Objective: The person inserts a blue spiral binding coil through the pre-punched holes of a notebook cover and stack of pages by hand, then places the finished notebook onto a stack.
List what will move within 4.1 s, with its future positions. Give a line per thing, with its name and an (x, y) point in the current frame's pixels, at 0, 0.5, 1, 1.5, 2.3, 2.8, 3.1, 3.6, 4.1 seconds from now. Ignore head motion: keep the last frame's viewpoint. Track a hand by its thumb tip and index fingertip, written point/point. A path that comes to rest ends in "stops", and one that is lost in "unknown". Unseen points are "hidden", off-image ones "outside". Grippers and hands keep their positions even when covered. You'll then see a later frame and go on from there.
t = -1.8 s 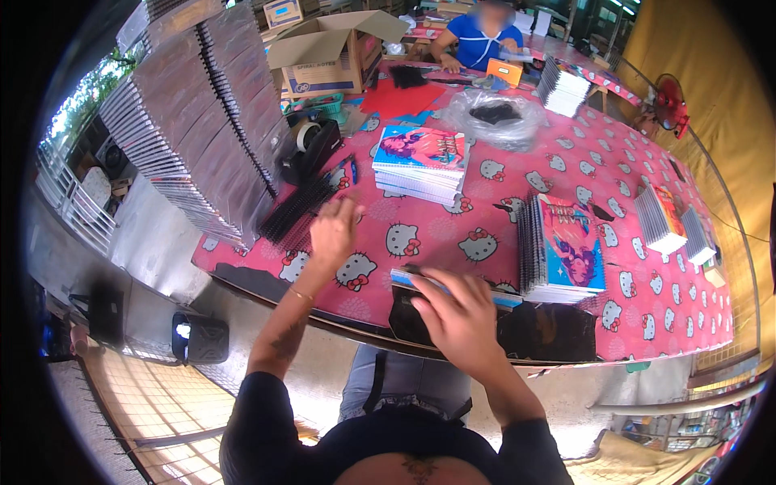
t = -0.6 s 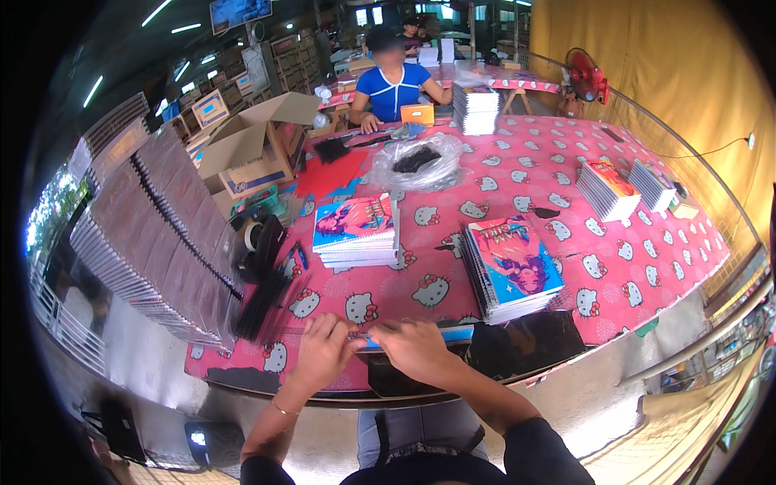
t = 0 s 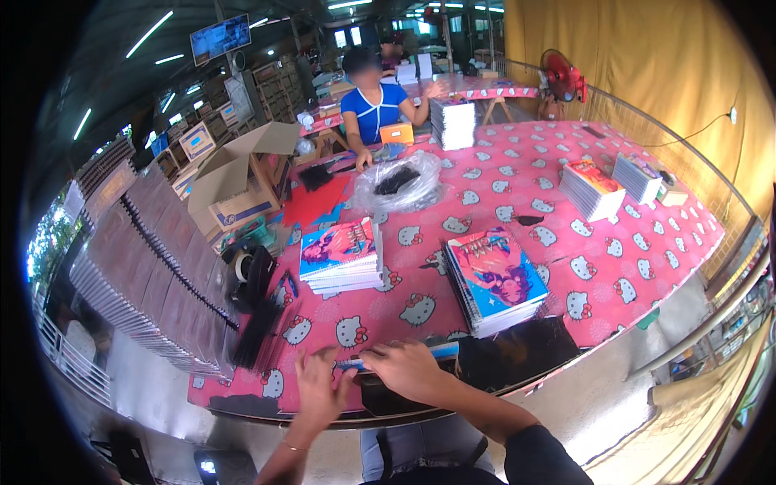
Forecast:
blue and pink illustrated notebook: (400, 358) (400, 358) (401, 356) (403, 357) (393, 366) (380, 367) (370, 371) (372, 366) (362, 366)
thin spiral binding coil: (309, 359) (309, 359) (318, 361) (330, 356) (343, 357) (351, 357) (363, 363) stops
left hand: (354, 372)/(339, 350) (344, 360)/(343, 357) (375, 381)/(332, 347) (373, 361)/(334, 330) (395, 385)/(387, 351) (413, 393)/(393, 351) (414, 404)/(398, 363) (434, 413)/(424, 371) (414, 370)/(410, 352)
right hand: (372, 367)/(370, 357) (366, 366)/(371, 360) (373, 369)/(365, 355) (395, 368)/(381, 349) (430, 375)/(429, 340) (415, 366)/(416, 354) (413, 373)/(406, 360) (415, 375)/(405, 358) (424, 367)/(421, 352)

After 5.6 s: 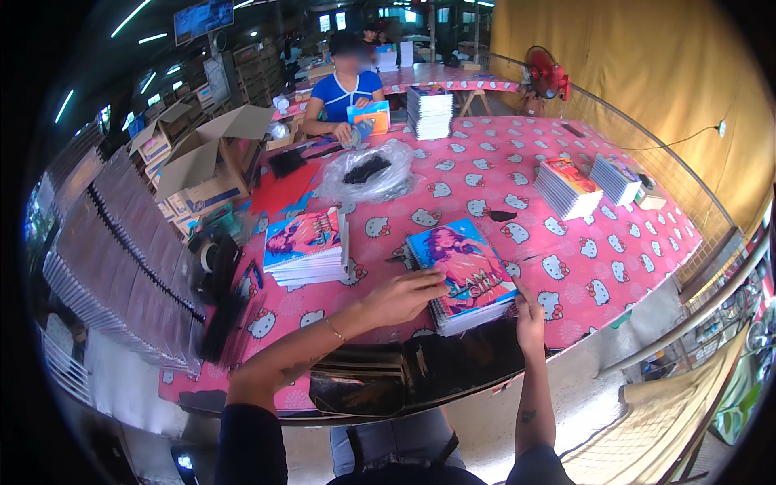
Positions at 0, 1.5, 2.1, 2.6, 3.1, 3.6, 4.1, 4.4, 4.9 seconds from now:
blue and pink illustrated notebook: (303, 236) (381, 344) (360, 365) (371, 358) (376, 351) (378, 356) (380, 345) stops
thin spiral binding coil: hidden hidden hidden hidden (240, 318) (254, 328) (277, 366) stops
left hand: (426, 298)/(448, 290) (350, 354)/(361, 333) (335, 372)/(337, 353) (252, 333)/(241, 322) (249, 319)/(246, 317) (273, 325)/(270, 316) (303, 365)/(301, 364) (301, 360)/(297, 366) (303, 363)/(300, 359)
right hand: (519, 297)/(516, 279) (408, 372)/(409, 359) (388, 382)/(391, 352) (395, 367)/(401, 342) (400, 359)/(403, 340) (325, 377)/(319, 363) (317, 358)/(318, 350) stops

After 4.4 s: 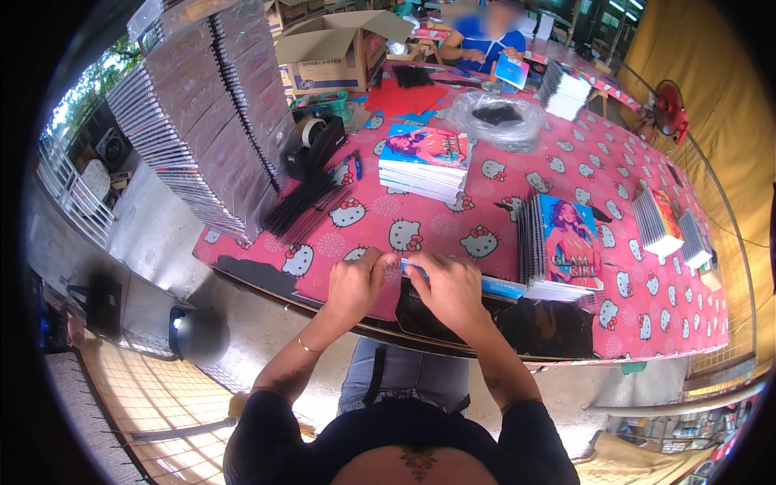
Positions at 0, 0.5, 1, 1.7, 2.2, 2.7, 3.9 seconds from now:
blue and pink illustrated notebook: (462, 279) (463, 279) (463, 280) (463, 278) (466, 281) (463, 284) (432, 278)
thin spiral binding coil: (366, 258) (368, 259) (367, 253) (378, 253) (388, 254) (413, 259) (424, 264)
left hand: (392, 262)/(382, 267) (394, 265)/(392, 260) (402, 269)/(402, 253) (427, 284)/(400, 232) (424, 295)/(411, 243) (443, 280)/(437, 224) (458, 309)/(467, 256)
right hand: (411, 268)/(417, 263) (412, 269)/(416, 262) (420, 271)/(418, 260) (430, 272)/(427, 261) (455, 280)/(449, 266) (454, 283)/(455, 258) (468, 299)/(466, 289)

